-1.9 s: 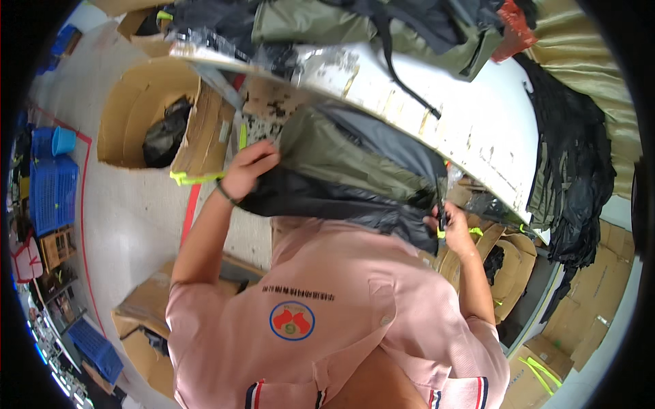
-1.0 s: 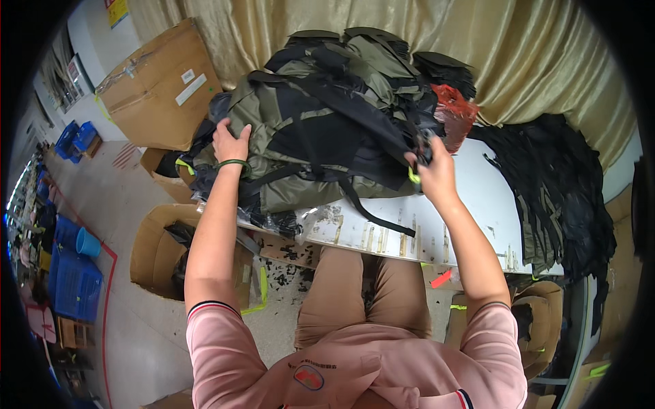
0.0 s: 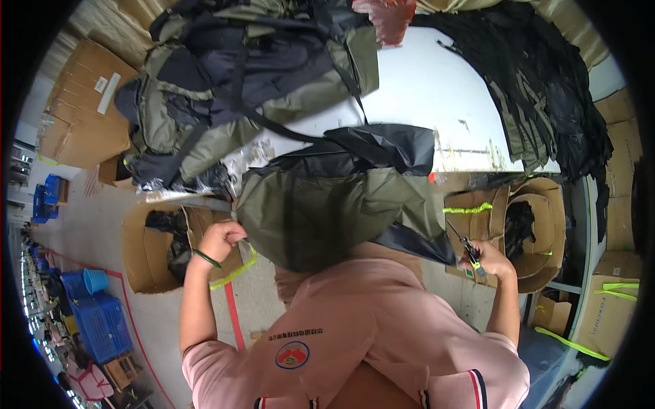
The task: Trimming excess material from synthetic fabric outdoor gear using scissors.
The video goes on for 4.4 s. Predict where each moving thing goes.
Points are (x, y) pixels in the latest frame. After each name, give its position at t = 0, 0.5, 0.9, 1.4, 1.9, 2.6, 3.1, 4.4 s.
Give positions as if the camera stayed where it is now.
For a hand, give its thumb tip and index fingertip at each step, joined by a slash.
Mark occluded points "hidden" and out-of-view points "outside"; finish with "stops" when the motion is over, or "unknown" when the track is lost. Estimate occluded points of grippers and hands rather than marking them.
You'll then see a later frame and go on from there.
black scissors with neon yellow handle wrap: (468, 251) (388, 198) (374, 188) (433, 147) (384, 169) (322, 197) (338, 192) (392, 229)
olive and black fabric bag shell: (338, 199) (329, 212) (322, 211) (337, 206) (335, 208) (327, 218) (330, 222) (340, 188)
left hand: (239, 239)/(243, 237) (288, 216)/(291, 199) (285, 212)/(284, 205) (249, 211)/(241, 205) (278, 218)/(271, 202) (292, 222)/(283, 210) (293, 218)/(285, 206) (367, 242)/(367, 233)
right hand: (465, 267)/(469, 260) (387, 208)/(382, 191) (376, 189)/(380, 183) (424, 158)/(428, 151) (390, 191)/(392, 164) (339, 217)/(347, 183) (349, 211)/(360, 185) (393, 241)/(398, 231)

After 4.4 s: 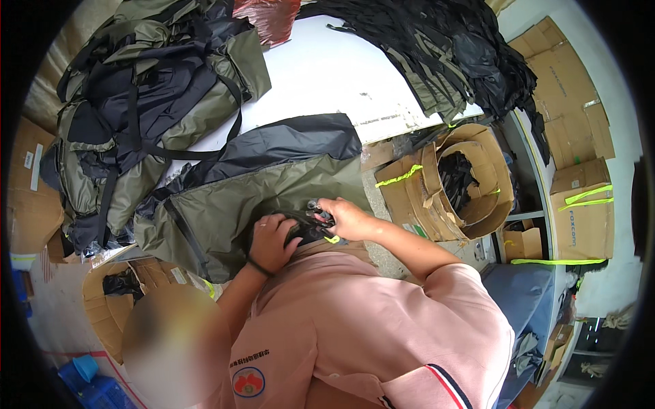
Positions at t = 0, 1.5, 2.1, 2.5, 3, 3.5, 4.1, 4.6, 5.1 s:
black scissors with neon yellow handle wrap: (317, 217) (343, 211) (342, 211) (329, 206) (274, 115) (161, 82) (223, 59) (246, 31) (430, 37)
olive and black fabric bag shell: (256, 194) (252, 210) (256, 216) (252, 211) (138, 283) hidden hidden hidden hidden
olive and black fabric bag shell: (159, 107) (159, 107) (159, 107) (159, 107) (159, 107) (127, 105) (135, 98) (128, 102) (248, 116)
open cardboard box with neon tape and black scraps: (133, 291) (133, 291) (133, 291) (133, 291) (133, 291) (133, 291) (131, 295) (139, 304) (159, 323)
left hand: (297, 239)/(294, 229) (304, 233)/(310, 224) (198, 239)/(195, 232) (224, 257)/(207, 249) (105, 357)/(105, 355) (85, 197)/(69, 183) (153, 281)/(144, 289) (183, 324)/(184, 324) (161, 274)/(145, 266)
right hand: (322, 228)/(324, 217) (362, 220)/(368, 197) (341, 222)/(338, 211) (330, 218)/(328, 208) (278, 128)/(271, 125) (172, 88)/(174, 74) (211, 75)/(217, 68) (224, 50)/(235, 41) (369, 58)/(383, 52)

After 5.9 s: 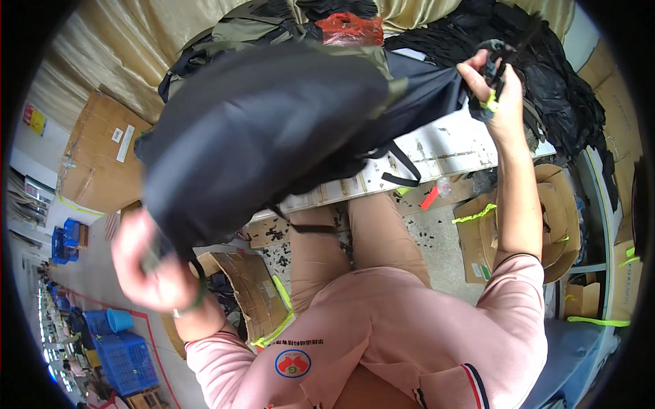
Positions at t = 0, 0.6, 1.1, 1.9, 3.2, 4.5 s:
black scissors with neon yellow handle wrap: (501, 63) (417, 175) (398, 171) (403, 167) (390, 169) (421, 188)
olive and black fabric bag shell: (287, 128) (346, 208) (343, 211) (335, 218) (320, 213) (319, 210)
left hand: (162, 240)/(146, 220) (319, 236)/(311, 225) (299, 239)/(291, 223) (290, 230)/(285, 223) (258, 189)/(256, 183) (303, 263)/(295, 253)
right hand: (461, 67)/(473, 63) (410, 185)/(409, 174) (393, 182)/(393, 174) (397, 179)/(403, 169) (395, 182)/(395, 175) (417, 206)/(418, 197)

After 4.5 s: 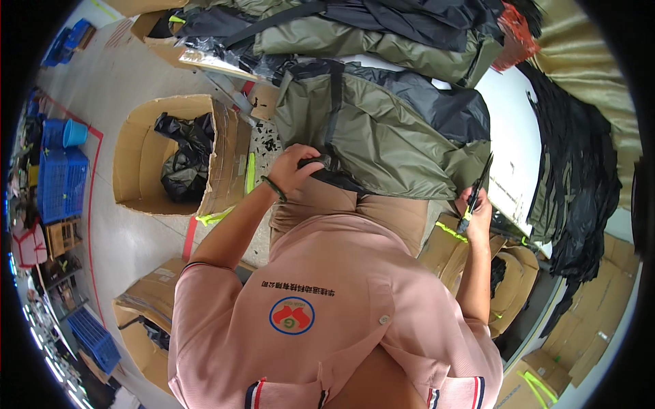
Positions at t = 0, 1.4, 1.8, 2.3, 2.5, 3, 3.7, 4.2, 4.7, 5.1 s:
black scissors with neon yellow handle wrap: (475, 194) (509, 98) (574, 177) (561, 147) (538, 139) (542, 137) (567, 191) (567, 197) (408, 201) (402, 214)
olive and black fabric bag shell: hidden hidden hidden hidden outside outside (470, 163) (431, 176) (355, 161) (344, 169)
olive and black fabric bag shell: hidden outside (475, 22) (467, 10) (433, 26) stops
left hand: (319, 169)/(317, 153) outside outside outside outside unknown
right hand: (458, 203)/(467, 198) (488, 92)/(502, 90) (539, 161)/(558, 162) (557, 135)/(561, 135) (526, 138)/(530, 139) (521, 128)/(529, 129) (524, 187)/(539, 183) (530, 190)/(543, 187) (384, 208)/(402, 201) (383, 223)/(400, 211)

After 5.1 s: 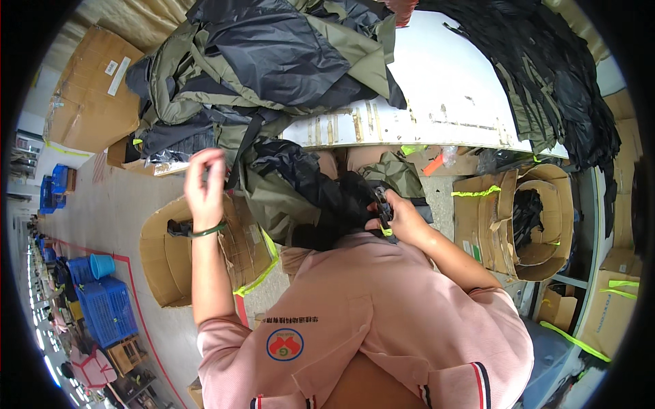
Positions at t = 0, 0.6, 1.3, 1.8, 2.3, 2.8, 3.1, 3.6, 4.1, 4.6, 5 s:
black scissors with neon yellow handle wrap: (383, 209) (562, 144) (433, 168) (439, 173) (438, 176) (435, 168) (417, 155) (356, 178) (351, 179) (351, 183) (351, 185)
olive and black fabric bag shell: (312, 199) (372, 180) (348, 195) (352, 196) (344, 202) (339, 203) (330, 200) (316, 210) (318, 214) stops
left hand: (221, 162)/(221, 154) (250, 237)/(265, 232) (296, 178)/(302, 167) (304, 192)/(305, 172) (303, 198)/(305, 178) (305, 201)/(298, 188) (300, 190)/(298, 183) (309, 188)/(296, 177) (322, 196)/(306, 184) stops
right hand: (370, 225)/(380, 207) (540, 142)/(548, 133) (431, 181)/(429, 167) (424, 189)/(432, 180) (427, 192)/(433, 181) (431, 182)/(429, 172) (415, 172)/(427, 156) (369, 206)/(383, 172) (369, 202)/(383, 168) (369, 203)/(381, 173) (369, 209)/(381, 176)

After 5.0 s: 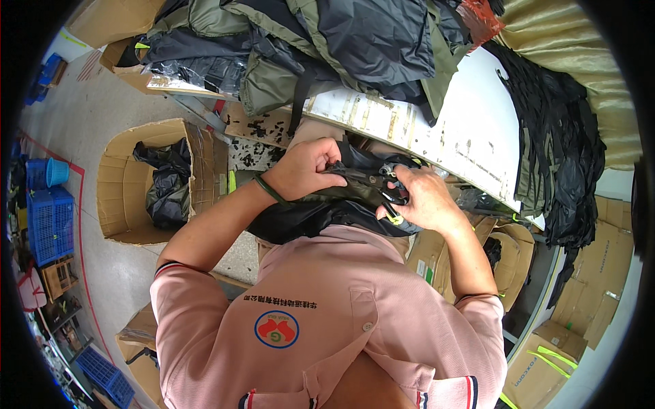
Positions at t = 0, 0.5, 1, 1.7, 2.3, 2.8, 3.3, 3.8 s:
black scissors with neon yellow handle wrap: (372, 181) (377, 183) (403, 221) (396, 231) (417, 223) (423, 222) (425, 215) (438, 169)
olive and black fabric bag shell: (333, 199) (335, 199) (341, 181) (347, 187) (347, 190) (346, 186) (333, 183) (209, 176)
left hand: (341, 185)/(333, 167) (341, 187)/(332, 171) (327, 124)/(317, 114) (308, 217)/(319, 213) (284, 217)/(282, 208) (274, 214)/(283, 198) (273, 206)/(276, 201) (91, 204)/(87, 203)
right hand: (381, 213)/(404, 185) (391, 211)/(410, 190) (392, 229)/(401, 219) (390, 243)/(400, 226) (403, 228)/(410, 221) (408, 224)/(415, 217) (410, 223)/(416, 218) (419, 174)/(431, 170)

